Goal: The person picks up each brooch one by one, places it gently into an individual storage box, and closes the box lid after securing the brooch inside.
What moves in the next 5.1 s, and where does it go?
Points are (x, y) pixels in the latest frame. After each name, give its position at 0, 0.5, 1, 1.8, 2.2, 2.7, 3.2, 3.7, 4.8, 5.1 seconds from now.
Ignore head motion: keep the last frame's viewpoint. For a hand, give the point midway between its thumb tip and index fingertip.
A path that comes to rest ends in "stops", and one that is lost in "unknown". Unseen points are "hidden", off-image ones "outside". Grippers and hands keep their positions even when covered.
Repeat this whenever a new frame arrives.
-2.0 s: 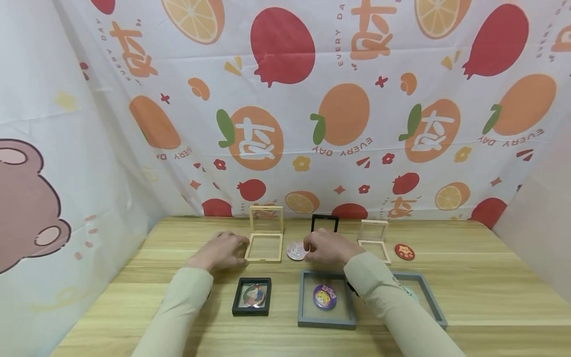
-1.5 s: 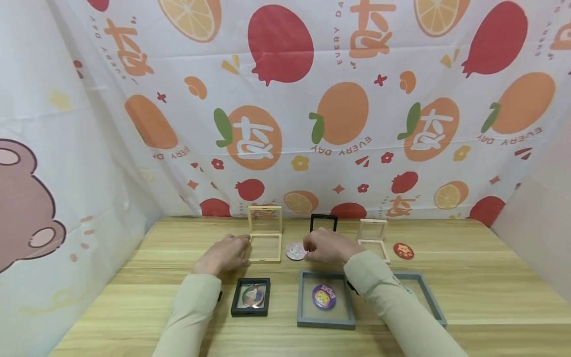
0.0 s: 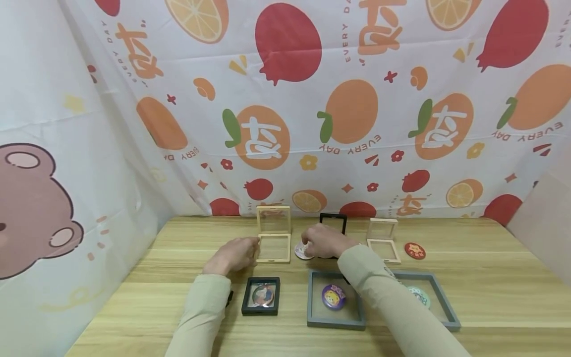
pale pink round brooch: (303, 252) (302, 252) (301, 251) (301, 251) (300, 250) (295, 248) (295, 250) (294, 250) (291, 253) (289, 253)
left hand: (241, 259) (242, 257) (241, 261) (240, 260) (241, 260) (246, 263) (251, 266) stops
right hand: (290, 251) (287, 252) (286, 253) (283, 252) (284, 252) (279, 249) (279, 251) (279, 253) stops

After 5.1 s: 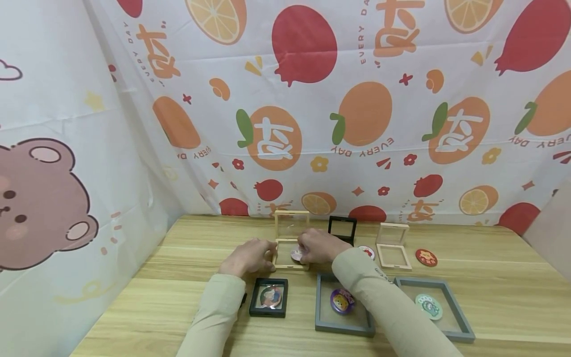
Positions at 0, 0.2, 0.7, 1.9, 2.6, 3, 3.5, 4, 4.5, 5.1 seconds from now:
left hand: (260, 266) (260, 266) (260, 266) (260, 266) (260, 254) (254, 234) (256, 226) (257, 220) (259, 220) (263, 219)
right hand: (287, 258) (286, 259) (283, 260) (279, 260) (279, 252) (285, 235) (288, 227) (290, 221) stops

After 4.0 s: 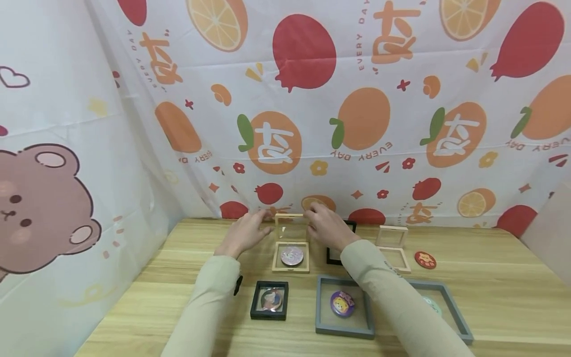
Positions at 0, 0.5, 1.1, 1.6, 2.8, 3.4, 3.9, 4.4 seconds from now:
left hand: (257, 223) (260, 223) (263, 223) (263, 231) (263, 248) (263, 251) (267, 245) (266, 244)
right hand: (291, 224) (290, 221) (289, 223) (288, 232) (294, 252) (288, 248) stops

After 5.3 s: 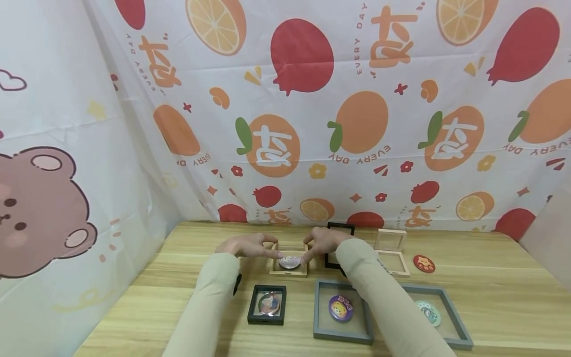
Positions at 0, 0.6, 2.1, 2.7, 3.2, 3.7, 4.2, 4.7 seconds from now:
right hand: (286, 254) (286, 260) (292, 264) stops

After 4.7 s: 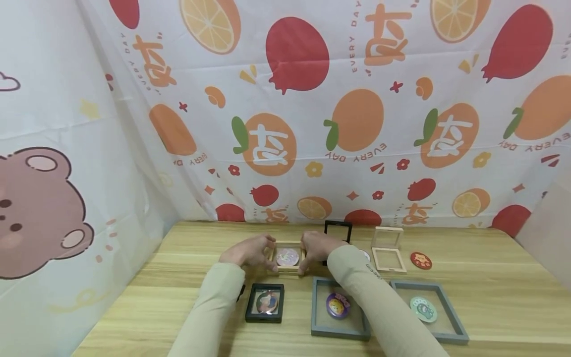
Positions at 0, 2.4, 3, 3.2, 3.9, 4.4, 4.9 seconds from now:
left hand: (262, 258) (272, 249) (294, 253) (298, 254) (307, 253) (307, 261) (309, 262)
right hand: (287, 265) (290, 252) (319, 256) (324, 253) (332, 257) (337, 257) (340, 257)

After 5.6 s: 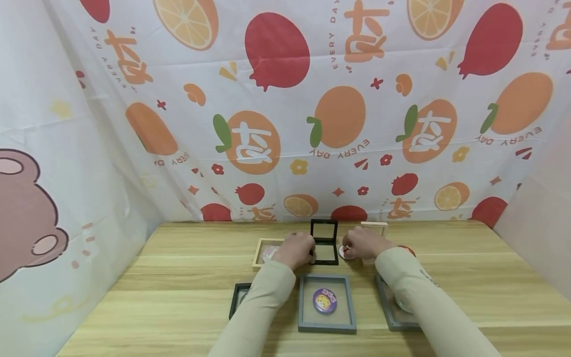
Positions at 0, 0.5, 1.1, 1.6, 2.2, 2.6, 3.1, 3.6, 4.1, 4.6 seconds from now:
white brooch with red flower: (345, 253) (345, 253) (345, 253) (344, 251) (343, 251) (342, 249) (339, 249) (335, 249) (332, 252) (330, 253)
right hand: (330, 254) (330, 253) (330, 256) (328, 257) (329, 257) (326, 254) (324, 255) (321, 255) (320, 258) (317, 259)

